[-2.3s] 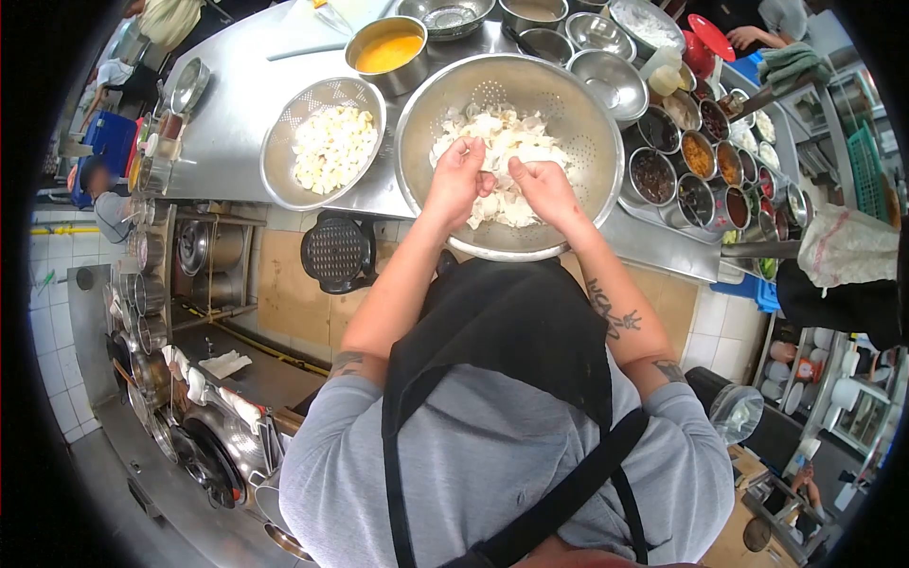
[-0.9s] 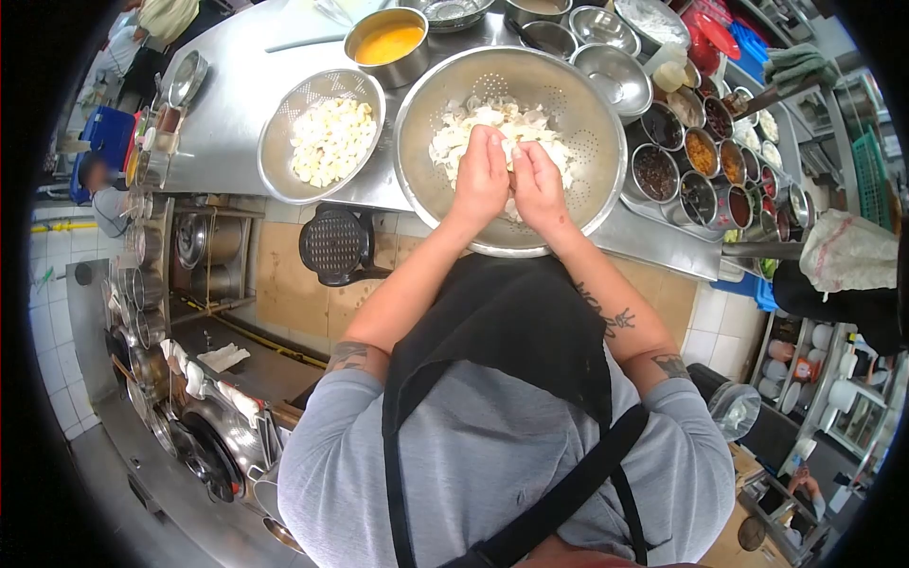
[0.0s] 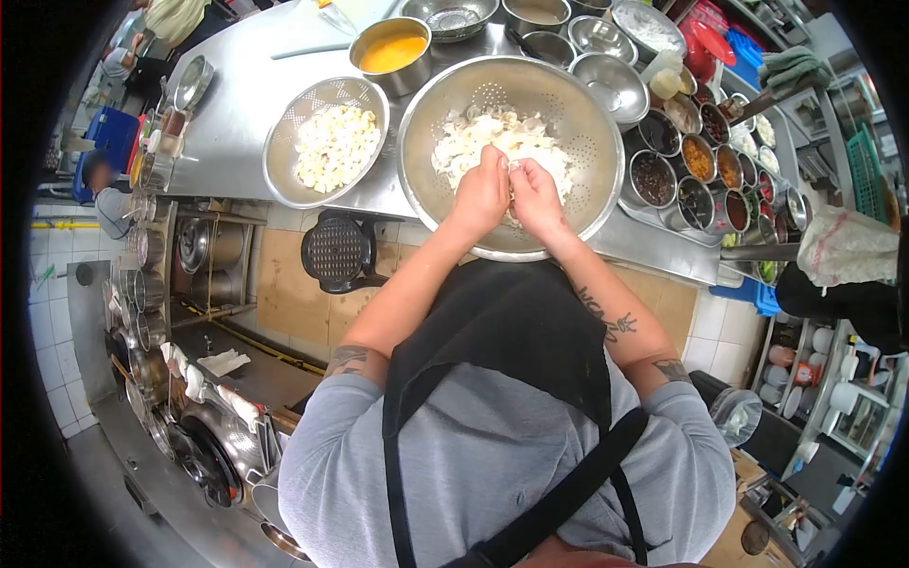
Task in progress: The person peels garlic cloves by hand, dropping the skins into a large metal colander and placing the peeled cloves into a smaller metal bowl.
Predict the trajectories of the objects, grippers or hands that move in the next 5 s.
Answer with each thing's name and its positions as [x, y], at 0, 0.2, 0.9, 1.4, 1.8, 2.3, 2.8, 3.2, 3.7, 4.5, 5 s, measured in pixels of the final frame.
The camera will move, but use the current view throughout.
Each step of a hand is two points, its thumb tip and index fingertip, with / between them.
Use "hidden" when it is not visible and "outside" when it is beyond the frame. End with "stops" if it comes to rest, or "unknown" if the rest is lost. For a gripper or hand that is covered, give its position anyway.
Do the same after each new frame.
handful of garlic cloves: [511, 168] [512, 164] [531, 174] [522, 175] [524, 177] [558, 166] [465, 164] hidden hidden hidden hidden
left hand: [505, 162]/[502, 163] [507, 160]/[502, 160] [515, 156]/[515, 161] [516, 179]/[522, 187] [523, 191]/[518, 202] [506, 158]/[525, 162] [454, 145]/[474, 140] [322, 112]/[311, 114] [506, 151]/[502, 149] [539, 188]/[539, 171] [522, 184]/[533, 162]
right hand: [510, 166]/[503, 175] [512, 164]/[504, 172] [534, 147]/[526, 162] [513, 170]/[506, 180] [519, 168]/[517, 176] [576, 136]/[556, 148] [538, 146]/[536, 141] [550, 147]/[550, 147] [517, 163]/[519, 155] [558, 136]/[555, 133] [547, 177]/[542, 163]

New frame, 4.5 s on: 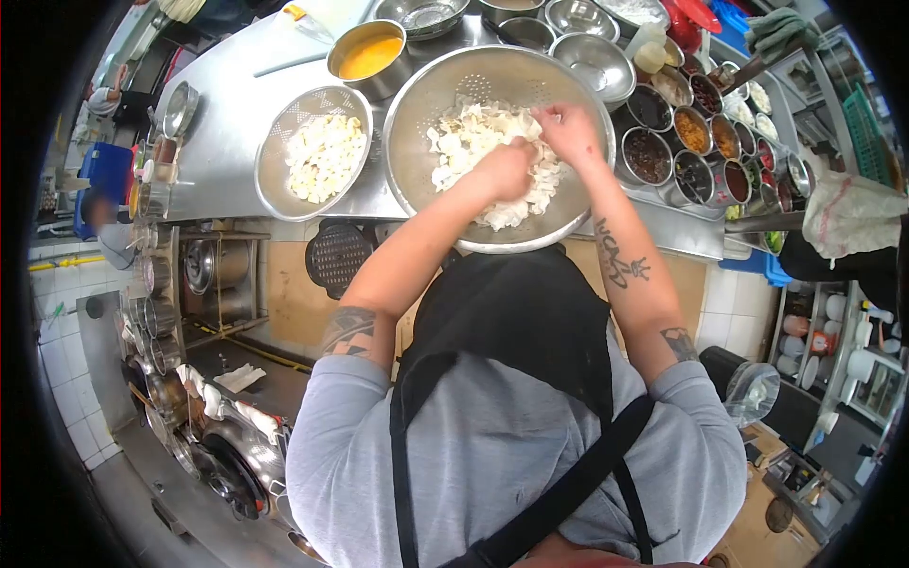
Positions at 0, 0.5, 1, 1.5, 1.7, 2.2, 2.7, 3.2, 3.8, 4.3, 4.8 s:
white garlic bulb: hidden hidden [504, 136] [480, 156] [484, 155] [494, 156] [489, 152] [498, 146] [492, 149] [503, 142] [490, 149]
left hand: [530, 176]/[529, 160] [513, 174]/[522, 150] [515, 156]/[513, 134] [493, 152]/[490, 154] [494, 149]/[497, 156] [504, 152]/[493, 145] [493, 159]/[498, 150] [482, 139]/[501, 144] [507, 144]/[507, 146] [487, 140]/[504, 134] [493, 145]/[504, 141]
right hand: [543, 122]/[541, 119] [538, 165]/[532, 151] [523, 137]/[531, 131] [492, 174]/[494, 160] [497, 169]/[502, 164] [503, 161]/[506, 162] [528, 144]/[524, 140] [489, 149]/[498, 134] [521, 149]/[521, 148] [499, 143]/[499, 140] [522, 130]/[523, 135]

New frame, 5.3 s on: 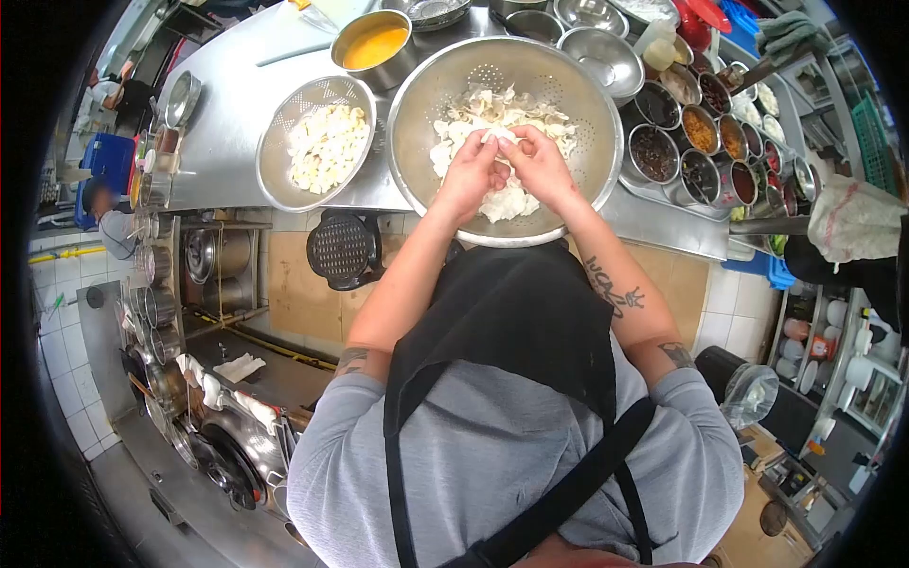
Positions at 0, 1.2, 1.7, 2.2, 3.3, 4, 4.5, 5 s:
left hand: [495, 139]/[503, 140] [487, 133]/[502, 129] [494, 140]/[504, 139] [511, 145]/[490, 136] [497, 167]/[502, 146] [497, 144]/[494, 137] [507, 156]/[504, 140] [508, 154]/[508, 134]
right hand: [502, 142]/[501, 137] [504, 144]/[505, 129] [498, 152]/[499, 139] [522, 147]/[523, 145] [512, 158]/[501, 153] stops

